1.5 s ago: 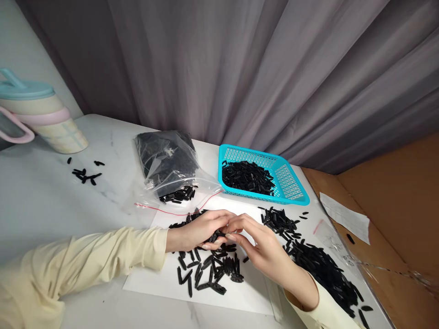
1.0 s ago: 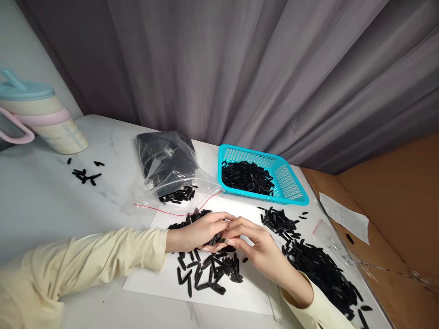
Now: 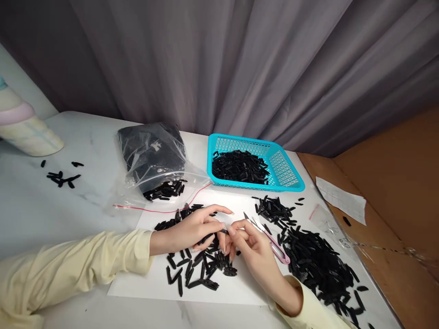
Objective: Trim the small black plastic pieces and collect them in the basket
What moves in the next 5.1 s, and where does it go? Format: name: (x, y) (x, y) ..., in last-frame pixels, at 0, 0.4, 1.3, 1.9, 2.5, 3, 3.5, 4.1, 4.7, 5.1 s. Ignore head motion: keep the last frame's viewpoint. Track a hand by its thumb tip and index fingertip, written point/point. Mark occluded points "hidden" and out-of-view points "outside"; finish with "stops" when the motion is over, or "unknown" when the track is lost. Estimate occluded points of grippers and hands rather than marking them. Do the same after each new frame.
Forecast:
white craft knife: (264, 294) (264, 294) (264, 294) (264, 294) (264, 294) (264, 294) (264, 294) (264, 294) (282, 222) (358, 275)
handful of black plastic pieces: (205, 239) (205, 236) (204, 234) (203, 234) (203, 235) (203, 235) (203, 223) (203, 225) (204, 220) (204, 226)
left hand: (229, 223)/(234, 217) (225, 220)/(232, 213) (224, 219)/(233, 214) (224, 222)/(233, 210) (220, 227)/(233, 211) (226, 222)/(233, 213) (226, 221)/(230, 204) (225, 224)/(217, 219) (220, 215)/(216, 211) (226, 222)/(222, 214)
right hand: (229, 227)/(230, 237) (227, 230)/(223, 238) (231, 231)/(227, 232) (228, 232)/(225, 229) (228, 234)/(226, 229) (231, 230)/(227, 228) (233, 230)/(230, 235) (263, 238)/(250, 235) (252, 223)/(254, 244) (260, 242)/(258, 250)

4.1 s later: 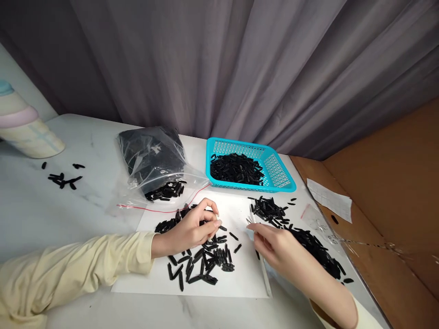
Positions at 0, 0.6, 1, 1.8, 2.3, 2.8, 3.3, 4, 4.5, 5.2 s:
white craft knife: (262, 262) (272, 217) (326, 251) (319, 275) (259, 277) (252, 279) (282, 252) (242, 264) stops
handful of black plastic pieces: (202, 222) (203, 218) (204, 222) (201, 228) (200, 223) (201, 222) (212, 219) (227, 214) (222, 235) (212, 231)
left hand: (223, 221)/(215, 217) (218, 213)/(215, 210) (224, 218)/(220, 212) (221, 221)/(217, 219) (220, 211)/(216, 213) (218, 211)/(215, 215) (222, 205)/(225, 203) (249, 199)/(250, 204) (239, 212)/(237, 224) (233, 232)/(238, 226)
right hand: (258, 234)/(246, 232) (248, 220)/(250, 240) (255, 235)/(253, 242) (238, 239)/(251, 256) (235, 240)/(234, 252) (231, 238)/(227, 250) (243, 213)/(238, 215) (231, 234)/(238, 221) (217, 244)/(221, 240) (222, 238)/(229, 242)

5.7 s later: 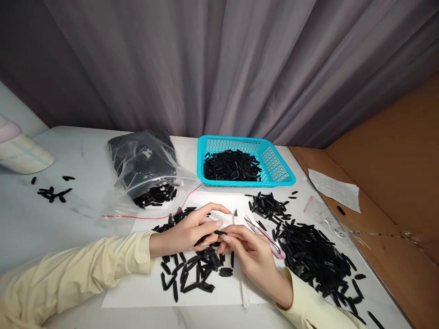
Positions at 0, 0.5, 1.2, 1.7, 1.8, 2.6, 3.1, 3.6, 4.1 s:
left hand: (224, 221)/(230, 217) (226, 224)/(231, 218) (225, 225)/(231, 218) (225, 227)/(231, 215) (225, 227)/(231, 215) (215, 205)/(231, 220) (217, 204)/(213, 231) (220, 206)/(221, 236) (225, 221)/(225, 227)
right hand: (227, 235)/(221, 237) (227, 236)/(221, 234) (228, 237)/(224, 235) (229, 238)/(223, 234) (227, 239)/(221, 236) (274, 225)/(271, 228) (205, 239)/(205, 243) (210, 234)/(201, 239) (228, 227)/(241, 230)

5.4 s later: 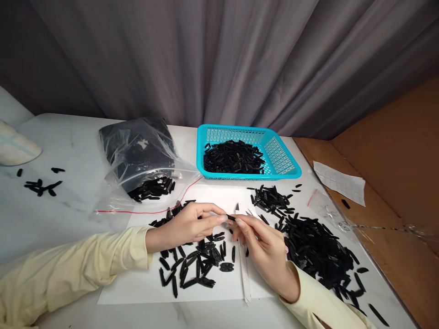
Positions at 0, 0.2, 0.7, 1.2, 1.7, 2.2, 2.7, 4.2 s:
left hand: (227, 218)/(227, 225) (226, 218)/(226, 226) (228, 220)/(229, 225) (227, 218)/(227, 221) (227, 220)/(228, 220) (228, 218)/(229, 223) (229, 218)/(232, 222) (231, 227)/(234, 214)
right hand: (240, 222)/(231, 221) (240, 222)/(232, 225) (240, 222)/(231, 221) (238, 223)/(229, 218) (235, 224)/(230, 216) (234, 223)/(225, 212) (234, 225)/(227, 213) (221, 227)/(219, 226)

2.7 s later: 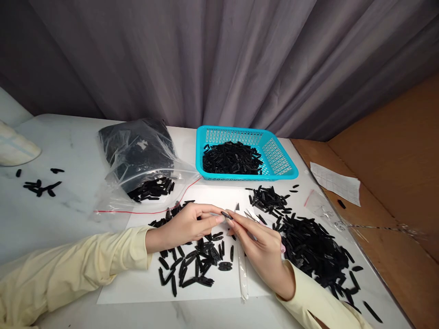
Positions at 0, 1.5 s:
right hand: (232, 224)/(225, 213) (219, 227)/(217, 226)

